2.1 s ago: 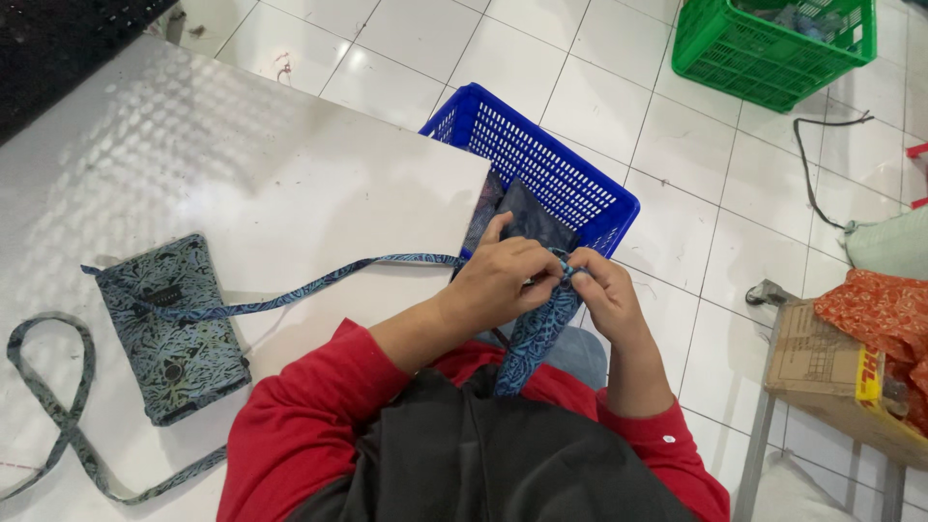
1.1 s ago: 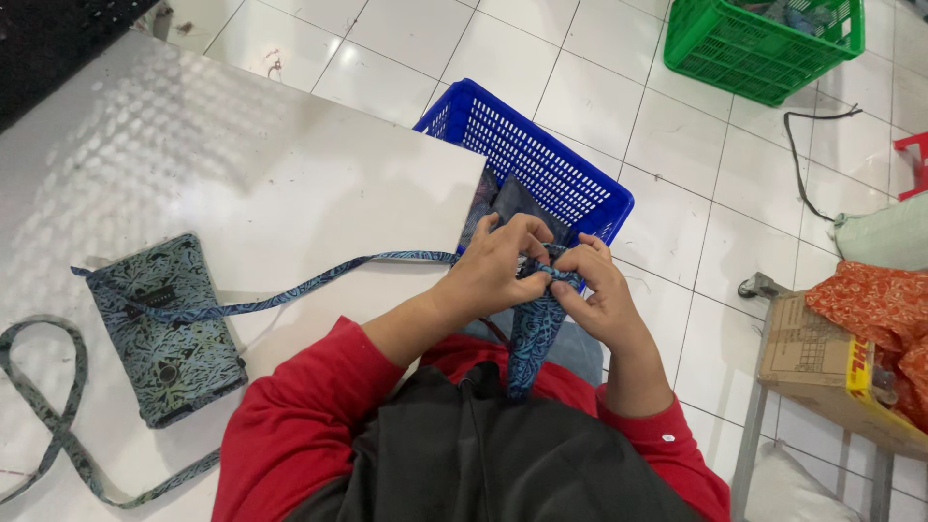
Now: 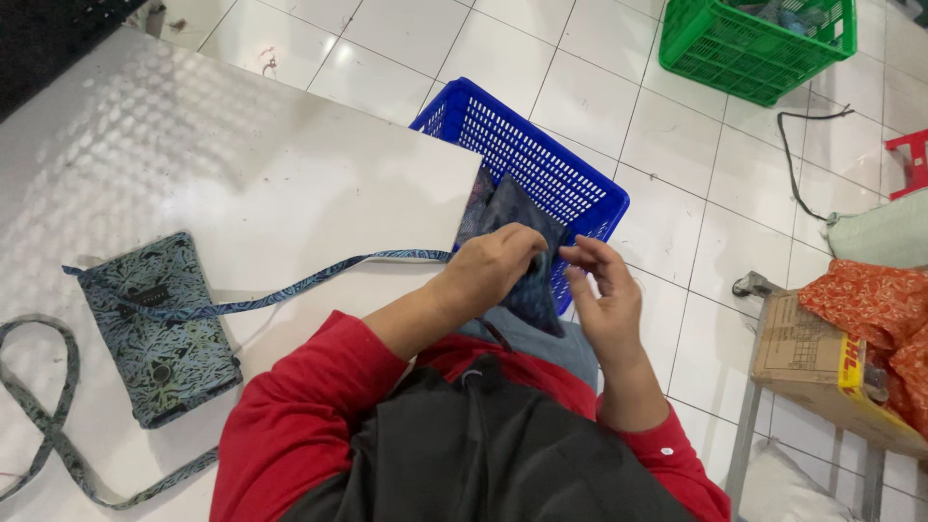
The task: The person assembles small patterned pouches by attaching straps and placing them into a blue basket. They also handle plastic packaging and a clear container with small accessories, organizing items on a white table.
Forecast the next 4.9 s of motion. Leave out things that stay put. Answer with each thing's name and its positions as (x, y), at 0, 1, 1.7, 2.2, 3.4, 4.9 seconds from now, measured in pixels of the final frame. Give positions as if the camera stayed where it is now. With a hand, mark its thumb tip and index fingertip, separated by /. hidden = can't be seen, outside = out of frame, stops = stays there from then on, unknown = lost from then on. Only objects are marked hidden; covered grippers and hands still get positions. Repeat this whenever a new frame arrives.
blue patterned pouch: (531, 294) (469, 323) (466, 321) (570, 229) (595, 157) (558, 200)
blue patterned strap: (334, 268) (333, 276) (334, 270) (345, 258) (330, 275) (314, 285)
left hand: (537, 255)/(543, 244) (504, 273)/(498, 265) (489, 289)/(479, 281) (530, 245)/(519, 182) (492, 183)/(475, 147) (532, 242)/(534, 223)
right hand: (571, 273)/(582, 239) (477, 294)/(451, 319) (466, 310)/(473, 323) (640, 211)/(653, 191) (598, 234)/(609, 214) (584, 229)/(585, 213)

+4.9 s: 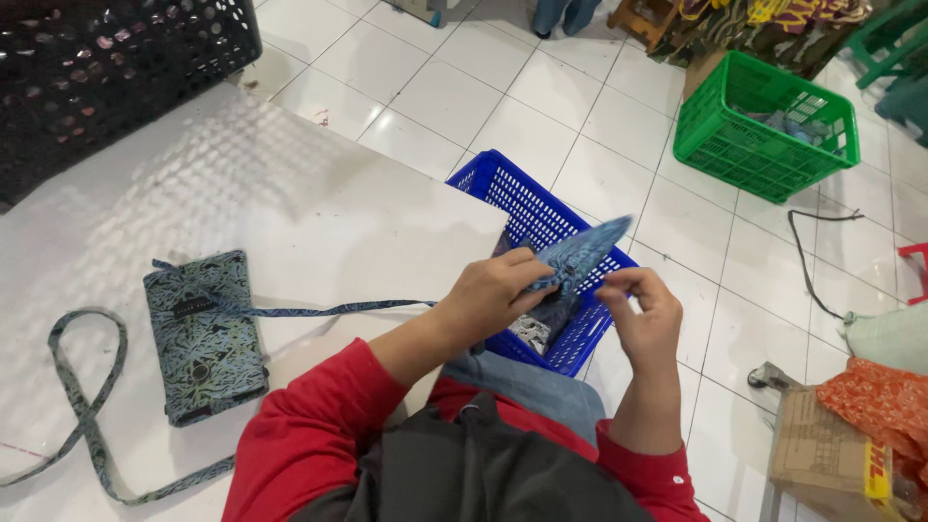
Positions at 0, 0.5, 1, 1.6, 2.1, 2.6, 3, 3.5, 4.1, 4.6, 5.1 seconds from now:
blue patterned pouch: (574, 258) (677, 310) (678, 324) (680, 342) (660, 273) (744, 274) (614, 341) (554, 346) (551, 323) (542, 313) (508, 306)
blue patterned strap: (348, 307) (559, 288) (399, 251) (528, 369) (553, 270) (556, 208) (502, 268) (437, 276) (486, 365) (474, 376) (469, 377)
left hand: (548, 293)/(551, 276) (501, 308)/(501, 322) (243, 245)/(290, 237) (560, 304)/(571, 295) (491, 317)/(499, 319) (305, 256)/(332, 240) (512, 238)/(535, 216) (409, 192)/(417, 179) (466, 290)/(466, 258) (486, 301)/(487, 289) (487, 292)/(486, 278)
right hand: (597, 288)/(599, 275) (721, 272)/(736, 260) unknown

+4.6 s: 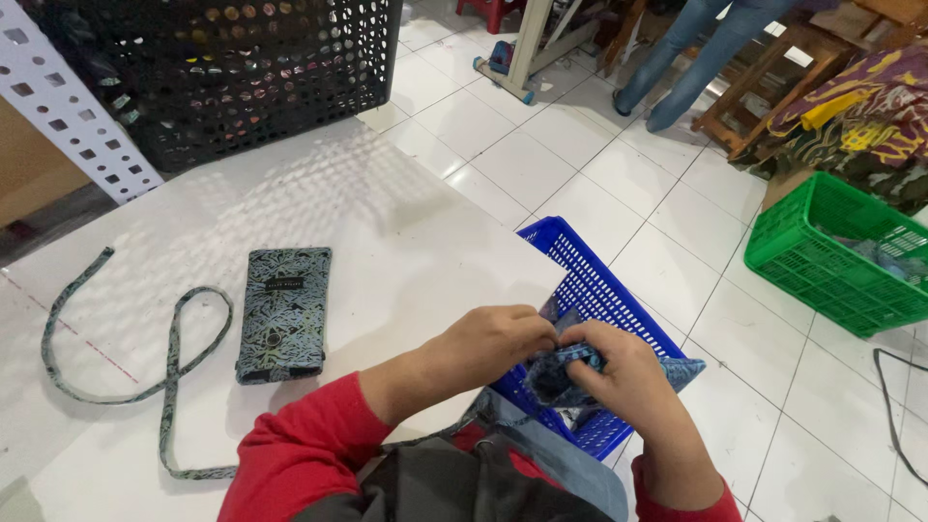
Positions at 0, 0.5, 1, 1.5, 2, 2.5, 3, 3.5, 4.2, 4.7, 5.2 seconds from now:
blue patterned pouch: (594, 377) (562, 362) (549, 361) (558, 366) (540, 357) (537, 353) (533, 354) (538, 353) (519, 374) (678, 366) (611, 408)
blue patterned strap: (515, 422) (510, 421) (497, 419) (489, 400) (485, 393) (486, 390) (497, 395) (495, 398) (502, 314) (427, 418) (455, 441)
left hand: (545, 351)/(548, 340) (548, 343)/(549, 329) (544, 334)/(543, 323) (538, 329)/(538, 318) (530, 311)/(535, 302) (532, 314)/(535, 307) (530, 309)/(535, 300) (534, 319)/(536, 311) (494, 267)/(494, 260) (301, 262)/(299, 244) (553, 379)/(556, 372)
right hand: (578, 367)/(569, 340) (577, 351)/(568, 334) (567, 346)/(562, 330) (558, 342)/(553, 327) (552, 329)/(547, 317) (553, 332)/(548, 317) (553, 330)/(550, 314) (554, 337)/(548, 320) (559, 340)/(560, 326) (707, 279)/(697, 274) (598, 306)/(582, 299)

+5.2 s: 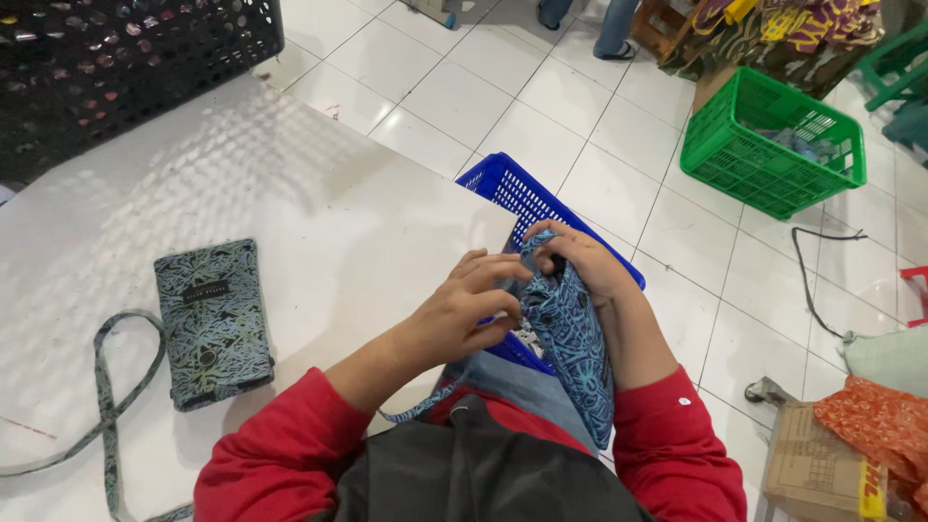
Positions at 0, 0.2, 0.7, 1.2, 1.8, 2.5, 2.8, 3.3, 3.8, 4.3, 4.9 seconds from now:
blue patterned pouch: (571, 341) (563, 341) (549, 338) (552, 389) (543, 374) (538, 370) (538, 378) (536, 387) (554, 295) (487, 302) (428, 260)
blue patterned strap: (423, 406) (431, 405) (426, 407) (424, 412) (431, 419) hidden hidden hidden hidden (438, 306) (428, 312)
left hand: (509, 328)/(510, 322) (519, 352)/(518, 346) (510, 328)/(508, 319) (522, 336)/(521, 327) (521, 341)/(516, 337) (517, 336)/(510, 344) (517, 329)/(534, 319) (514, 327)/(519, 331) (496, 324)/(498, 297) (104, 450)/(11, 400) (328, 479)/(315, 453)
right hand: (546, 242)/(528, 236) (538, 248)/(522, 242) (556, 269)/(552, 225) (563, 338)/(558, 325) (557, 313)/(548, 307) (547, 332)/(542, 309) (544, 319)/(541, 315) (536, 316)/(534, 314) (554, 272)/(556, 268) (481, 252)/(470, 245) (387, 219)/(381, 240)

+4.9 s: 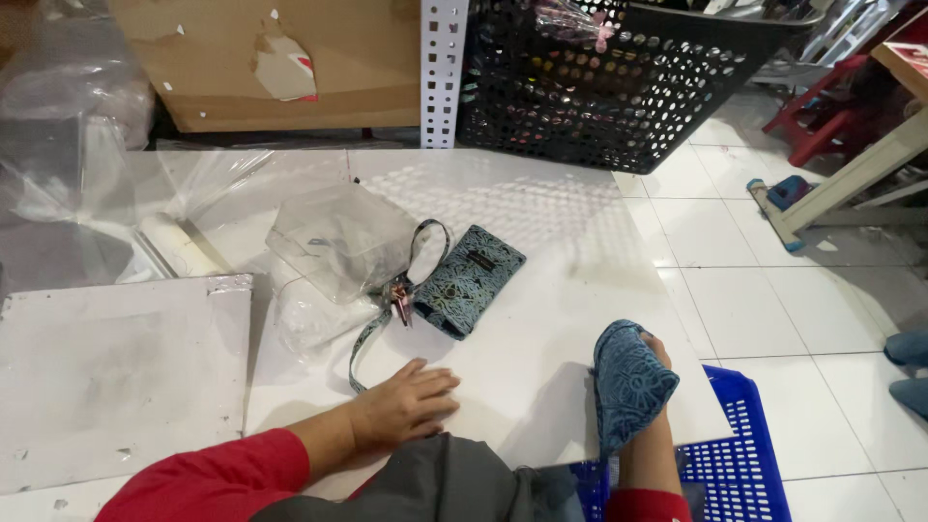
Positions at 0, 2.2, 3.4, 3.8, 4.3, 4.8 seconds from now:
blue patterned pouch: (631, 384) (650, 404) (533, 364) (523, 313) stops
blue patterned strap: (597, 413) (595, 410) (582, 354) stops
clear plastic container: (341, 239) (341, 239) (346, 221) (332, 216) (340, 181) (309, 165)
white tape roll with paper cards: hidden hidden (428, 247) (428, 247) (384, 249) (380, 243)
right hand: (630, 331)/(609, 339) (654, 340)/(631, 337) (540, 298)/(542, 287) (394, 287)/(399, 255) (394, 299)/(388, 237) (386, 282)/(384, 231)

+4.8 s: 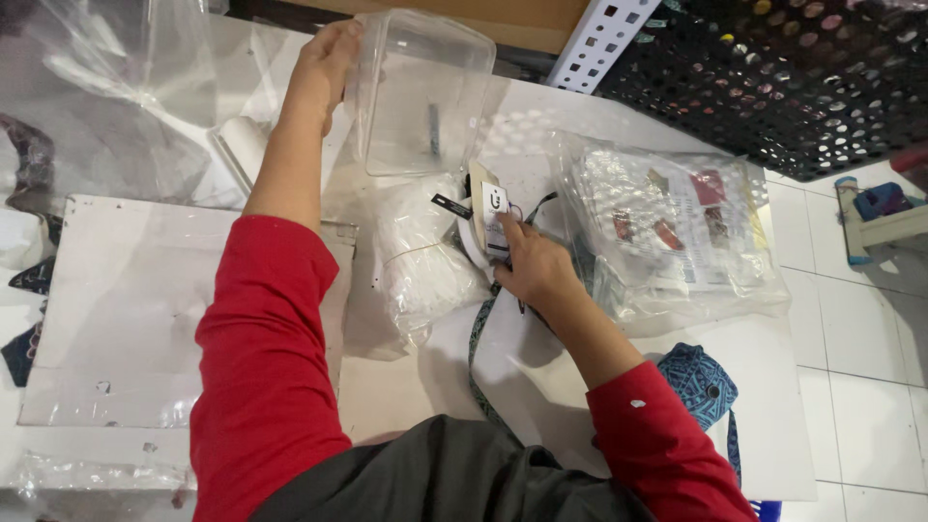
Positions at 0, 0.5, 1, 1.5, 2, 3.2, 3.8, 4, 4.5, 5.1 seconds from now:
clear plastic container: (420, 94) (441, 88) (434, 95) (439, 93) (428, 103) (432, 110) (425, 110) (429, 115) stops
white tape roll with paper cards: (487, 215) (500, 231) (525, 204) (526, 239) (531, 221) (411, 129) stops
bunch of pens: (512, 280) (512, 280) (512, 280) (512, 280) (512, 280) (510, 239) (473, 111) (411, 137) stops
small black accessory: hidden (469, 184) (469, 184) (469, 184) (469, 184) (469, 184) (469, 184) (469, 184) (469, 184) (494, 154)
left hand: (357, 29)/(364, 32) (355, 51)/(360, 50) (383, 71)/(349, 54) (394, 82)/(353, 47) (373, 98)/(344, 57) (373, 97)/(350, 60) (368, 102)/(352, 60) stops
right hand: (495, 271)/(505, 208) (494, 272)/(510, 211) (535, 234)/(547, 233) (533, 232)/(542, 221) (536, 193)/(542, 190) (500, 244)/(513, 205) (480, 98)/(489, 83) (492, 144)/(502, 125) (491, 220)/(496, 209) (497, 180)/(491, 147)

